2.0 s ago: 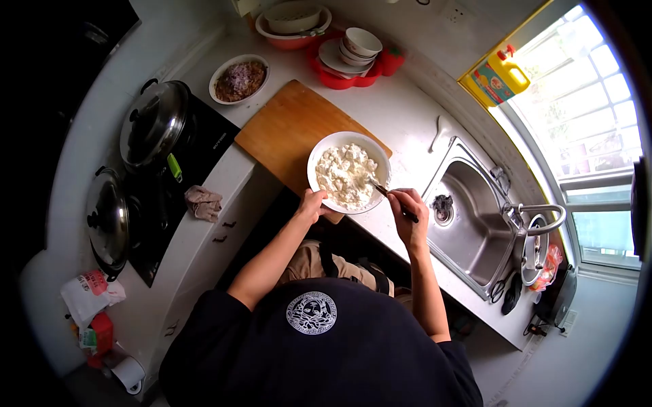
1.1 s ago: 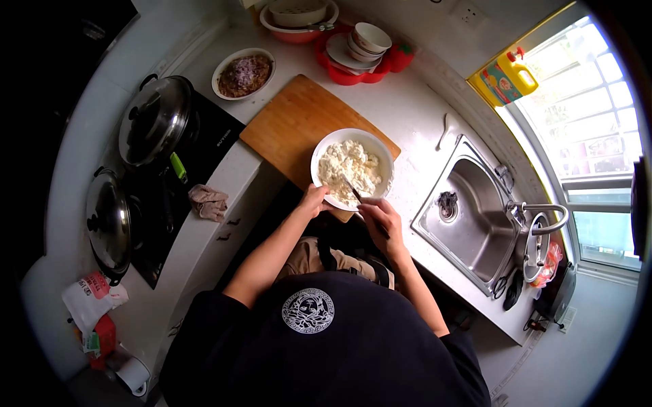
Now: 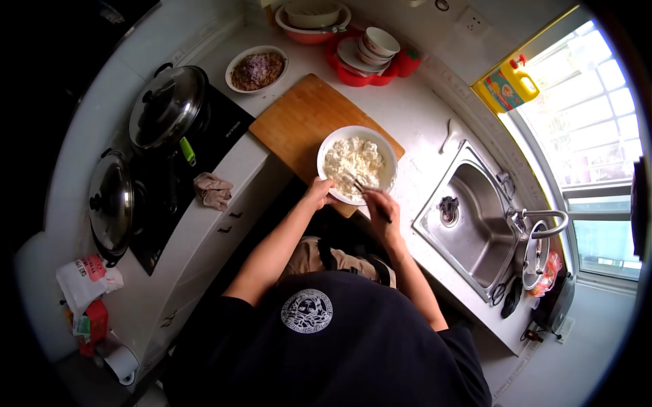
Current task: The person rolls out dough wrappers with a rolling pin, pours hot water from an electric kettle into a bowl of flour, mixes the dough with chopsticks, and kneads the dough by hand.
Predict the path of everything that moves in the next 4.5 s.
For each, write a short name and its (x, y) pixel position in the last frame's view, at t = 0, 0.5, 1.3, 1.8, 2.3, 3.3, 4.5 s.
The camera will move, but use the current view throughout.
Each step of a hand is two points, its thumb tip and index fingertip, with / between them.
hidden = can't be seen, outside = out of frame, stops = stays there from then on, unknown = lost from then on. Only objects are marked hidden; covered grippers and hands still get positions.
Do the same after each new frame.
pair of dark chopsticks: (371, 199) (404, 204) (380, 199) (383, 168) (358, 189) (385, 198) (407, 202)
right hand: (367, 197)/(366, 193) (404, 199)/(403, 196) (375, 194)/(374, 190) (383, 169)/(382, 166) (357, 189)/(357, 185) (387, 197)/(385, 192) (406, 196)/(405, 194)

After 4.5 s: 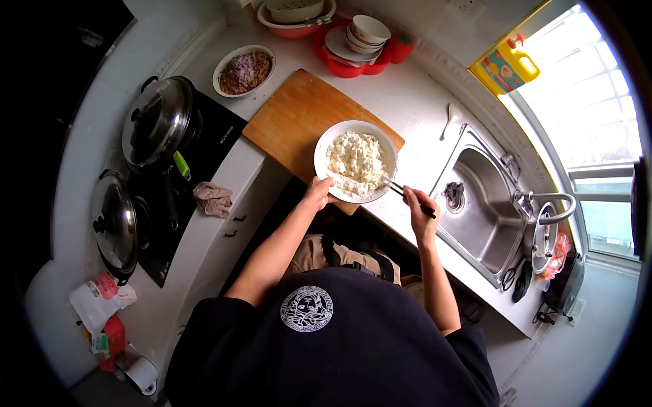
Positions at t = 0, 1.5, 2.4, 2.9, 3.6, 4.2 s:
white mixing bowl: (356, 161) (524, 214) (490, 220) (428, 179) (422, 177) (424, 176)
pair of dark chopsticks: (410, 197) (510, 251) (479, 260) (453, 212) (444, 207) (450, 187)
crumbly white dough: (356, 163) (507, 206) (473, 216) (416, 180) (424, 177) (421, 180)
left hand: (333, 183)/(335, 175) (498, 221)/(494, 214) (459, 230)/(455, 221) (399, 195)/(398, 190) (391, 187)/(390, 184) (392, 186)/(391, 181)
right hand: (409, 192)/(407, 188) (524, 223)/(529, 217) (516, 231)/(525, 223) (454, 208)/(454, 204) (442, 208)/(443, 204) (451, 186)/(449, 182)

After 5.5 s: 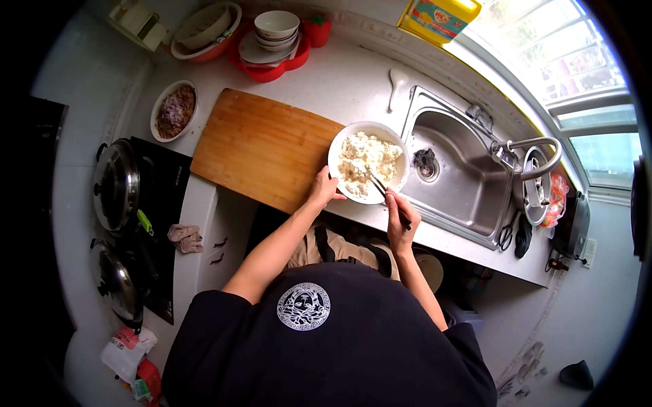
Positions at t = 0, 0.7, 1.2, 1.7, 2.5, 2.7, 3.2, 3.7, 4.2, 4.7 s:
pair of dark chopsticks: (389, 199) (388, 211) (397, 197) (393, 197) (395, 195) (408, 200) (388, 207) (388, 207) (384, 207) (397, 207)
left hand: (336, 178)/(338, 169) (336, 178)/(337, 167) (336, 176)/(332, 168) (338, 173)/(335, 168) (335, 171)/(331, 159) (341, 173)/(337, 157) (377, 183)/(381, 188) (379, 177)/(382, 184) (374, 172)/(376, 175) (370, 171)/(380, 178)
right hand: (390, 198)/(390, 194) (385, 213)/(386, 207) (399, 194)/(399, 188) (396, 193)/(396, 187) (398, 195)/(398, 188) (415, 197)/(411, 192) (390, 207)/(389, 203) (389, 208)/(388, 202) (385, 213)/(384, 207) (394, 210)/(394, 204)

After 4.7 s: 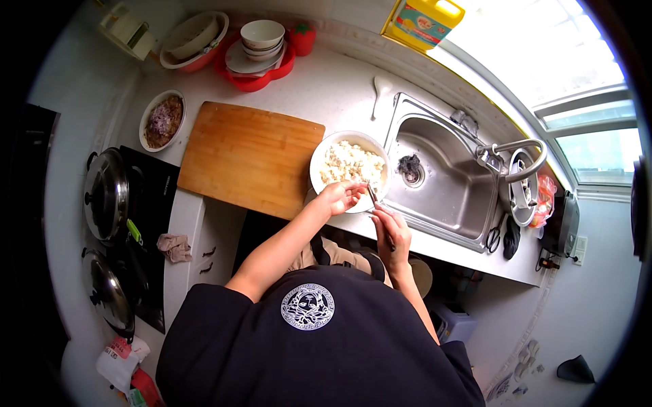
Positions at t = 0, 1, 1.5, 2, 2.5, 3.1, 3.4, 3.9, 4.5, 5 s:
pair of dark chopsticks: (380, 215) (390, 212) (399, 216) (381, 174) (280, 143) (274, 142) stops
left hand: (354, 179)/(364, 186) (353, 172)/(364, 179) (353, 171)/(356, 175) (354, 186)/(353, 183) (355, 195)/(350, 194) (341, 184)/(340, 174) (344, 160)/(340, 142) (342, 186)/(350, 170) (337, 182)/(344, 168) (336, 185)/(344, 171)
right hand: (376, 218)/(377, 211) (388, 230)/(388, 222) (405, 243)/(403, 235) (388, 200)/(386, 190) (265, 161)/(267, 149) (338, 164)/(336, 151) (358, 165)/(376, 154) (357, 199)/(360, 178) (344, 185)/(349, 172) (364, 190)/(366, 176)

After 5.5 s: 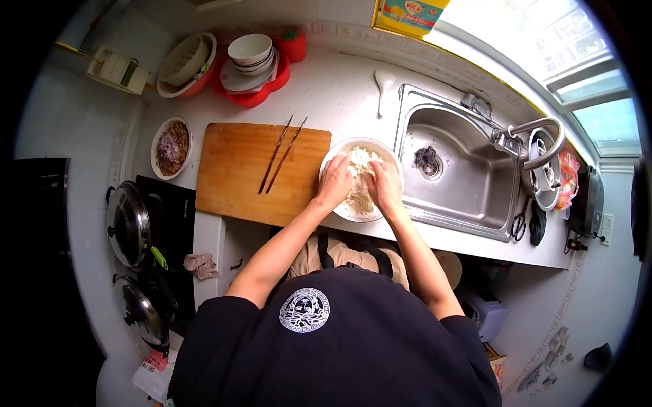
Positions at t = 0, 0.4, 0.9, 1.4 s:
left hand: (349, 171)/(350, 158) (351, 169)/(357, 162) (352, 201)/(356, 182) (350, 171)/(346, 156)
right hand: (369, 175)/(373, 161) (364, 180)/(367, 162) (357, 203)/(363, 184) (369, 175)/(374, 161)

